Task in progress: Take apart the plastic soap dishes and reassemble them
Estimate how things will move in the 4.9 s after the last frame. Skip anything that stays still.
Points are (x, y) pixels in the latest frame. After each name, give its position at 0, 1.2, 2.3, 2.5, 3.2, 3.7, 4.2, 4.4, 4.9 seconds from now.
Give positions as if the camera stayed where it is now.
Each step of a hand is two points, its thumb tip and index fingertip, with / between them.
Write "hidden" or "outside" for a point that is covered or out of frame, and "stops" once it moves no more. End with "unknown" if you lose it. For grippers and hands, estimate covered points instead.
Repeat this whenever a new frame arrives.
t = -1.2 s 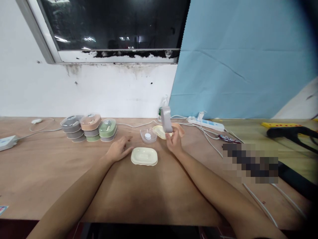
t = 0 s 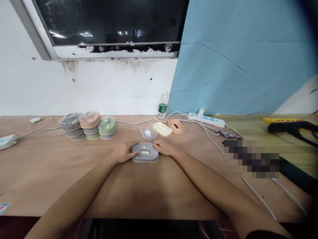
gray slotted soap dish insert: (145, 152) (142, 151) (143, 151) (143, 151) (141, 148) (107, 122) (106, 123) (104, 122) (104, 120)
clear soap dish lid with sticker: (148, 132) (142, 143) (143, 146) (143, 146) (141, 144) (107, 120) (105, 121) (104, 119) (104, 118)
left hand: (139, 152)/(139, 143) (131, 145)/(131, 132) (134, 144)/(136, 140) (134, 143)/(136, 139) (136, 159)/(137, 137) (115, 131)/(95, 119) (111, 130)/(93, 121) (109, 129)/(94, 122) (108, 128)/(94, 121)
right hand: (153, 145)/(158, 149) (152, 140)/(153, 142) (150, 141)/(157, 148) (150, 141)/(157, 147) (151, 139)/(156, 146) (151, 139)/(152, 146) (150, 140)/(152, 146) (150, 140)/(152, 146) (149, 141)/(154, 147)

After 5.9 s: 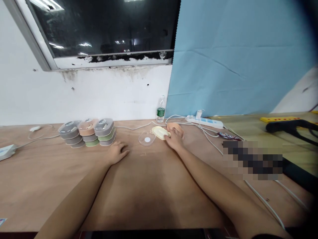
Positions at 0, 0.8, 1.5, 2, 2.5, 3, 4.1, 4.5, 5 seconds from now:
cream soap dish base: (160, 133) (158, 133) (143, 142) (146, 133) (139, 144) (144, 153) (146, 160) stops
peach slotted soap dish insert: (175, 129) (173, 130) (158, 136) (160, 137) (160, 137) (160, 136) (148, 146) (148, 145) (145, 150)
left hand: (129, 151)/(129, 146) (129, 151)/(128, 147) (128, 150)/(126, 142) (128, 150)/(125, 140) (130, 151)/(126, 138) (138, 162)/(138, 153) (137, 148)/(136, 139) (137, 146)/(133, 138) (135, 146)/(133, 144)
right hand: (165, 135)/(167, 131) (158, 141)/(162, 141) (149, 150)/(148, 149) (154, 142)/(151, 141) (147, 145)/(149, 148) (155, 139)/(158, 144) (161, 141)/(153, 143) (160, 147)/(153, 142) (153, 144)/(153, 142)

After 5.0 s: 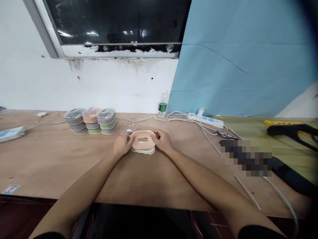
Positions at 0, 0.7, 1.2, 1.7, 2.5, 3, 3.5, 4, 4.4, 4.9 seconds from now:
clear soap dish lid with sticker: (128, 129) (128, 129) (128, 129) (128, 129) (126, 132) (138, 133) (145, 135) (146, 139) stops
peach slotted soap dish insert: (144, 140) (146, 146) (146, 147) (145, 147) (145, 147) (148, 143) stops
left hand: (134, 136)/(133, 134) (137, 139)/(134, 145) (138, 140)/(136, 144) (137, 139)/(138, 137) (126, 137)/(124, 136) (130, 132)/(130, 133) (134, 132)/(137, 137) (140, 144)/(139, 135) stops
right hand: (152, 136)/(152, 135) (155, 141)/(151, 140) (154, 141)/(152, 140) (153, 142)/(152, 142) (153, 142)/(150, 141) (155, 138)/(156, 134) (150, 145)/(152, 128) (153, 147)/(153, 134) (154, 151)/(154, 135) (152, 150)/(153, 136)

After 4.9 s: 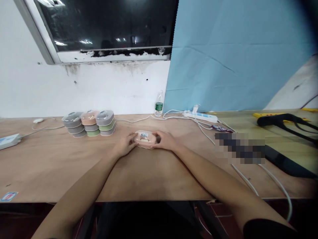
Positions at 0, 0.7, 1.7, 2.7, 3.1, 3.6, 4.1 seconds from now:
clear soap dish lid with sticker: (145, 137) (143, 134) (120, 126) stops
peach slotted soap dish insert: (146, 140) (144, 137) (121, 129) stops
left hand: (138, 143)/(138, 134) (138, 144)/(140, 135) (127, 137)/(121, 127) (138, 148)/(138, 141) stops
right hand: (151, 148)/(152, 134) (154, 139)/(154, 134) stops

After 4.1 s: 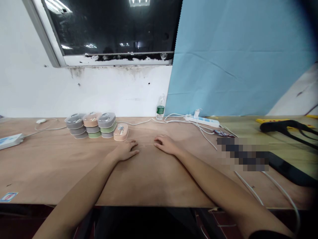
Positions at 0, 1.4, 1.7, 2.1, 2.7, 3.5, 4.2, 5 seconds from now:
clear soap dish lid with sticker: (121, 129) (139, 135) (141, 136) (145, 141) (146, 136) (157, 133) (160, 129) (161, 129)
peach slotted soap dish insert: (121, 133) (140, 138) (142, 139) (145, 144) stops
left hand: (139, 151)/(139, 144) (136, 142)/(134, 133) (137, 145)/(136, 134) (140, 149)/(138, 139) (139, 150)/(136, 133) (139, 148)/(139, 140) (139, 148)/(139, 141) (141, 154)/(140, 140)
right hand: (155, 144)/(154, 141) (155, 144)/(154, 135) (155, 144)/(153, 134) (152, 149)/(151, 132) (157, 135)/(155, 135) (159, 137)/(159, 135) (164, 134)/(165, 132) (160, 135)/(163, 129)

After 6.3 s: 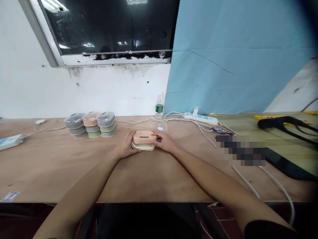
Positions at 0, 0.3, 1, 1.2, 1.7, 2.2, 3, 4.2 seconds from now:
cream soap dish base: (143, 147) (143, 142) (144, 143) (144, 143) (139, 137) (140, 140) (190, 121) (175, 125)
peach slotted soap dish insert: (145, 138) (167, 121) (174, 126) stops
left hand: (140, 151)/(137, 131) (140, 149)/(136, 132) (140, 150)/(139, 138) (140, 149)/(139, 140) (134, 136)/(133, 137) (134, 134)/(135, 135) (138, 143)/(139, 140) (113, 126)/(102, 117)
right hand: (151, 143)/(151, 136) (179, 121)/(172, 126) (179, 126)/(183, 126) (178, 126)/(181, 123) (154, 139)/(151, 134) (152, 142)/(148, 140) (191, 128)/(188, 127) (177, 132)/(177, 130)

